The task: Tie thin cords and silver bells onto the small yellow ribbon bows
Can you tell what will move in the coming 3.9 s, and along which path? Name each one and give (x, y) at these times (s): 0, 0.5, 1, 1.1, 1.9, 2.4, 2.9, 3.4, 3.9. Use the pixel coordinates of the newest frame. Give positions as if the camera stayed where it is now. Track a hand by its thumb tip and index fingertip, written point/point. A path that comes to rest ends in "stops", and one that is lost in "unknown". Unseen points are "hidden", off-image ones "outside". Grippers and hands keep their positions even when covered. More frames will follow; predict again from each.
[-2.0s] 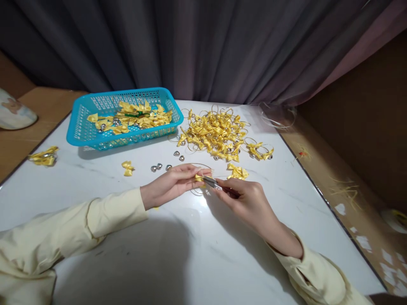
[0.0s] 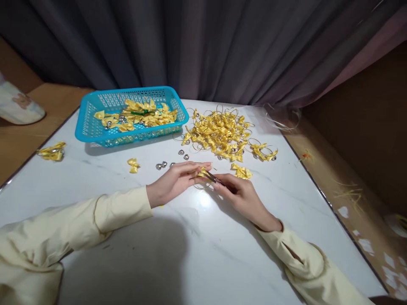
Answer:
thread snips with dark red handles: (216, 180) (284, 195) (308, 208) (311, 212) (345, 257) stops
small yellow ribbon bow with cord: (202, 172) (200, 181) (196, 191) (196, 191) (142, 212) (144, 207) (141, 216) (140, 234) (142, 235)
left hand: (201, 166)/(204, 171) (203, 173)/(198, 187) (158, 236)/(141, 247) (153, 248)/(133, 257) (141, 215)/(152, 198) (138, 213)/(149, 203) (143, 215)/(150, 205) (145, 229)/(149, 215) (146, 237)/(148, 236)
right hand: (213, 184)/(210, 180) (274, 197)/(270, 191) (302, 204)/(295, 195) (281, 198)/(275, 186) (151, 217)/(149, 207) (146, 213)/(154, 200) (153, 208)/(159, 214) (164, 220)/(168, 233) (158, 213)/(162, 221)

